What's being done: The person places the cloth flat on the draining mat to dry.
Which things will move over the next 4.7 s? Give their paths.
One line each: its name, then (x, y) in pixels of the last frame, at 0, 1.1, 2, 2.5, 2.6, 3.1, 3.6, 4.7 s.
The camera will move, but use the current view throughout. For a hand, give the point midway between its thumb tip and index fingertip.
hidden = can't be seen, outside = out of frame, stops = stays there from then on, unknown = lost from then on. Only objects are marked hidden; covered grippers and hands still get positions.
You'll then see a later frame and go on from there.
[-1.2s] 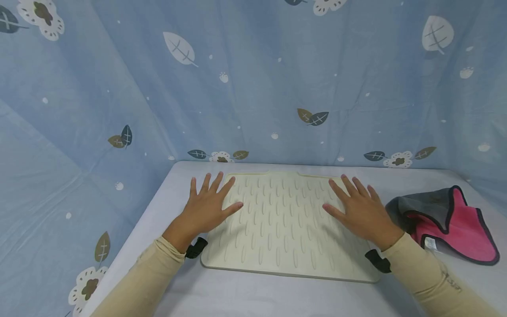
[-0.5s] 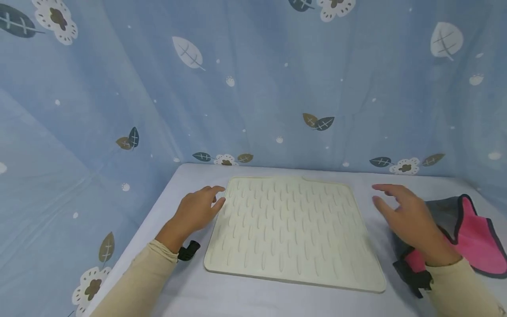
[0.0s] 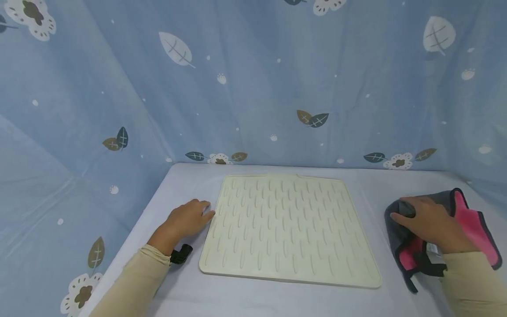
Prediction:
pink and grey cloth: (455, 220) (450, 218) (442, 215) (399, 223) (396, 222) (387, 219) (380, 218) (352, 206)
right hand: (400, 209) (406, 221) (407, 211) (402, 203) (401, 201) (397, 196) (394, 193) (369, 177)

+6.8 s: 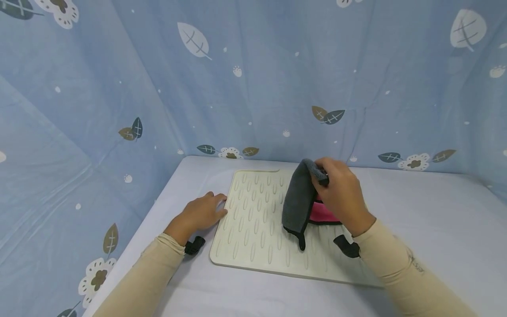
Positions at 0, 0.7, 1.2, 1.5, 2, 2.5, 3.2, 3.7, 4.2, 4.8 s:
pink and grey cloth: (304, 199) (294, 210) (293, 211) (293, 211) (294, 211) (297, 209) (304, 208) stops
left hand: (223, 206) (223, 206) (223, 206) (223, 206) (223, 206) (223, 206) (223, 206) (238, 209) (258, 231) (261, 245)
right hand: (314, 172) (299, 192) (293, 204) (294, 206) (297, 201) (311, 204) (342, 212) (344, 224) (340, 227) (339, 228)

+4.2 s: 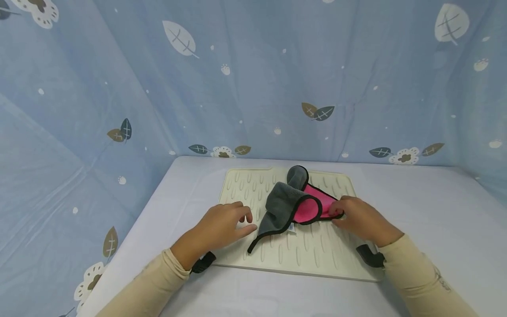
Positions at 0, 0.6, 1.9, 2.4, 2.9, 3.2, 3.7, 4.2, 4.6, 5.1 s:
left hand: (250, 230) (253, 244) (243, 233) (238, 228) (235, 224) (233, 222) (230, 225) (229, 232) (229, 236) (227, 238)
right hand: (332, 223) (331, 224) (331, 222) (333, 227) (332, 232) (333, 235) (333, 241) (334, 248) stops

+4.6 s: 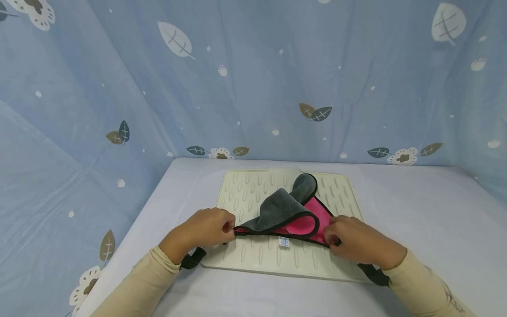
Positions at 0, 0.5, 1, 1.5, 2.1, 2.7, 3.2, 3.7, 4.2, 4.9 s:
pink and grey cloth: (291, 214) (290, 215) (291, 215) (291, 215) (303, 217) (305, 217) (294, 215) (284, 213) stops
left hand: (226, 237) (224, 240) (233, 236) (268, 214) (300, 217) (301, 220) (289, 202) (269, 185) (254, 181) (245, 186)

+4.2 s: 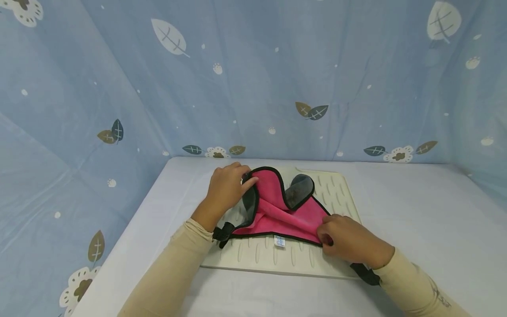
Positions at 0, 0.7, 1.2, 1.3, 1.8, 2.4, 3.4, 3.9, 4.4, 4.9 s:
pink and grey cloth: (278, 210) (278, 211) (279, 212) (279, 212) (286, 214) (281, 213) (280, 213) (282, 213) (281, 221) (280, 222)
left hand: (250, 181) (241, 186) (244, 176) (246, 176) (276, 203) (262, 235) (243, 235) (240, 235) (239, 250) (245, 248)
right hand: (328, 248) (328, 248) (328, 248) (328, 248) (328, 248) (328, 248) (328, 247) (335, 248) (326, 259) (314, 262)

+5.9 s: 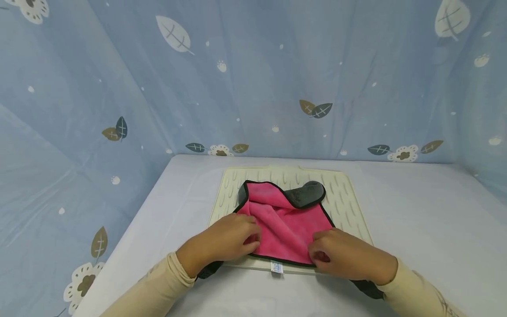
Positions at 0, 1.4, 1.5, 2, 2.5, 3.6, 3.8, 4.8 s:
left hand: (254, 247) (260, 237) (260, 237) (260, 237) (260, 238) (260, 238) (260, 238) (245, 183)
right hand: (318, 266) (313, 201) (313, 201) (312, 199) (315, 183) (309, 164) (309, 168) (318, 180)

